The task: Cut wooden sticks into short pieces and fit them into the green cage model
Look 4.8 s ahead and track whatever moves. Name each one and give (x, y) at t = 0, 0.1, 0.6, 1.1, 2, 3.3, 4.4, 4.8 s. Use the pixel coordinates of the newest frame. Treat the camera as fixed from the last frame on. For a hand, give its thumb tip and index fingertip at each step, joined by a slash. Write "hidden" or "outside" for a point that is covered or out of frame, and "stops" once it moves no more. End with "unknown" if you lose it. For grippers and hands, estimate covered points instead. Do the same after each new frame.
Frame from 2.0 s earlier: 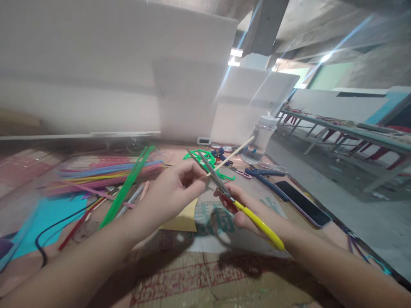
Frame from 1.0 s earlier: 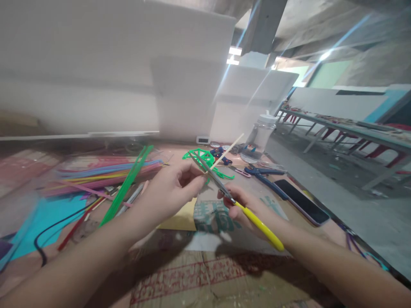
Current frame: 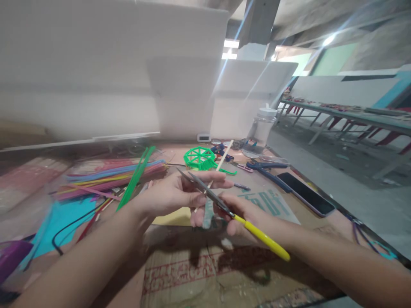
scissors with yellow and red handles: (231, 214) (231, 213) (233, 218) (228, 216) (218, 234) (249, 174) (250, 178) (250, 178)
long wooden stick: (220, 165) (216, 162) (221, 174) (208, 167) (200, 214) (176, 178) (171, 182) (171, 182)
short wooden stick piece: hidden hidden hidden hidden hidden hidden (188, 211) (193, 200)
left hand: (211, 201)/(226, 179) (209, 198)/(224, 177) (213, 213)/(229, 186) (204, 204)/(219, 180) (200, 227)/(220, 201) (175, 177)/(189, 155) (196, 201)/(189, 212) (190, 204)/(187, 214)
right hand: (228, 236)/(217, 219) (224, 234)/(221, 220) (224, 241)/(210, 219) (216, 239)/(221, 222) (209, 257)/(209, 232) (252, 178)/(252, 167) (203, 209)/(190, 197) (194, 201)/(191, 205)

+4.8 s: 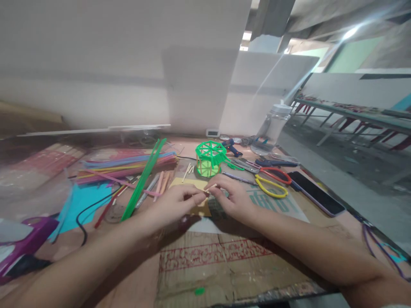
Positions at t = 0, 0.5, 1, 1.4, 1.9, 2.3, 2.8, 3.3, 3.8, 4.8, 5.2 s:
short wooden stick piece: (207, 191) (208, 191) (208, 191) (209, 191) (207, 195) (208, 189) (212, 186) (211, 188) (204, 199) stops
left hand: (204, 195)/(200, 204) (207, 210)/(204, 200) (204, 209)/(199, 201) (204, 208)/(200, 202) (203, 209)/(200, 202) (204, 208)/(200, 200) (204, 209)/(199, 200) (202, 207)/(201, 201) (202, 201)/(200, 208) stops
right hand: (208, 192)/(204, 195) (204, 198)/(202, 201) (205, 197)/(205, 201) (205, 198)/(206, 202) (206, 196)/(206, 201) (208, 196)/(206, 201) (208, 193)/(209, 196) (212, 184)/(210, 187) (201, 196)/(204, 197) (204, 195)/(204, 197) (205, 193)/(204, 195)

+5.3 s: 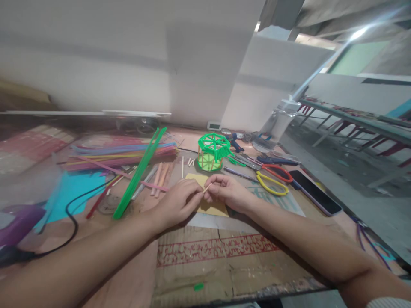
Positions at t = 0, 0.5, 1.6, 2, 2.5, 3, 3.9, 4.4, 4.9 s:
short wooden stick piece: (207, 189) (208, 188) hidden hidden (218, 180) (214, 183) hidden hidden hidden
left hand: (202, 194)/(201, 201) (201, 201)/(201, 188) (201, 201)/(200, 190) (201, 201)/(200, 187) (202, 201)/(202, 190) (202, 201)/(201, 189) (199, 202)/(199, 188) (183, 167)/(178, 172) (181, 170)/(173, 173)
right hand: (208, 188)/(205, 189) (207, 190)/(205, 193) (204, 192)/(203, 196) (208, 177)/(209, 183) (218, 174)/(217, 179) (211, 187)/(203, 181) (181, 168)/(181, 169) (215, 183)/(213, 185) (212, 197)/(209, 191)

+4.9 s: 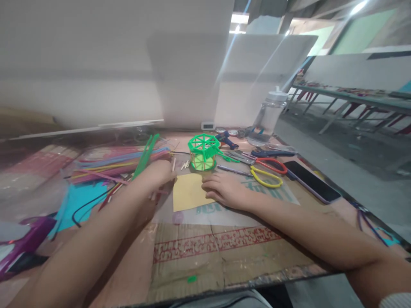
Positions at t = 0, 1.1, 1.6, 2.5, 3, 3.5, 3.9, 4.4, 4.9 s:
long wooden stick: (173, 166) (219, 168) (212, 180) (209, 179) (207, 186) (207, 186) (216, 172) stops
left hand: (175, 172)/(168, 177) (213, 182)/(214, 192) (202, 203)/(205, 189) (203, 205)/(204, 190) (203, 204)/(206, 190) (204, 205)/(205, 190) (201, 202)/(200, 191) (211, 186)/(215, 191) (212, 185)/(213, 195)
right hand: (205, 195)/(202, 190) (217, 161)/(218, 169) (207, 186)/(209, 188) (205, 187)/(206, 189) (203, 189)/(205, 192) (204, 191)/(205, 193) (213, 165)/(216, 174) (214, 168)/(216, 180) (213, 169)/(216, 176)

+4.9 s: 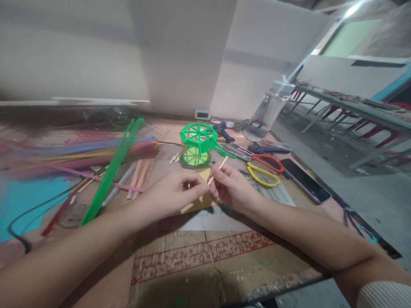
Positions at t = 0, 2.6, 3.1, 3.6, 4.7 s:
long wooden stick: (217, 171) (202, 176) (197, 195) (215, 164) (215, 173)
left hand: (210, 186)/(209, 197) (194, 205)/(194, 192) (195, 204)/(196, 190) (189, 207)/(192, 190) (210, 188)/(211, 197)
right hand: (213, 168)/(213, 175) (197, 190)/(195, 193) (196, 193)/(194, 198) (207, 165)/(209, 172) (213, 166)/(211, 181)

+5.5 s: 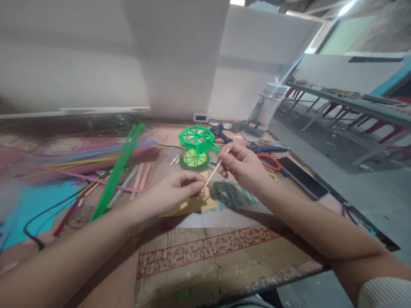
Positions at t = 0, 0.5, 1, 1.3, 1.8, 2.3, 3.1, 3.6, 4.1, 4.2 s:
long wooden stick: (215, 170) (219, 178) (214, 176) (210, 179) (206, 179) stops
yellow sandpaper sheet: (193, 197) (193, 193) (153, 198) stops
left hand: (207, 185)/(206, 193) (191, 203)/(192, 192) unknown
right hand: (221, 154)/(222, 159) (230, 175)/(226, 176) (222, 174)/(220, 174) (216, 176)/(214, 177) (214, 178)/(209, 178) stops

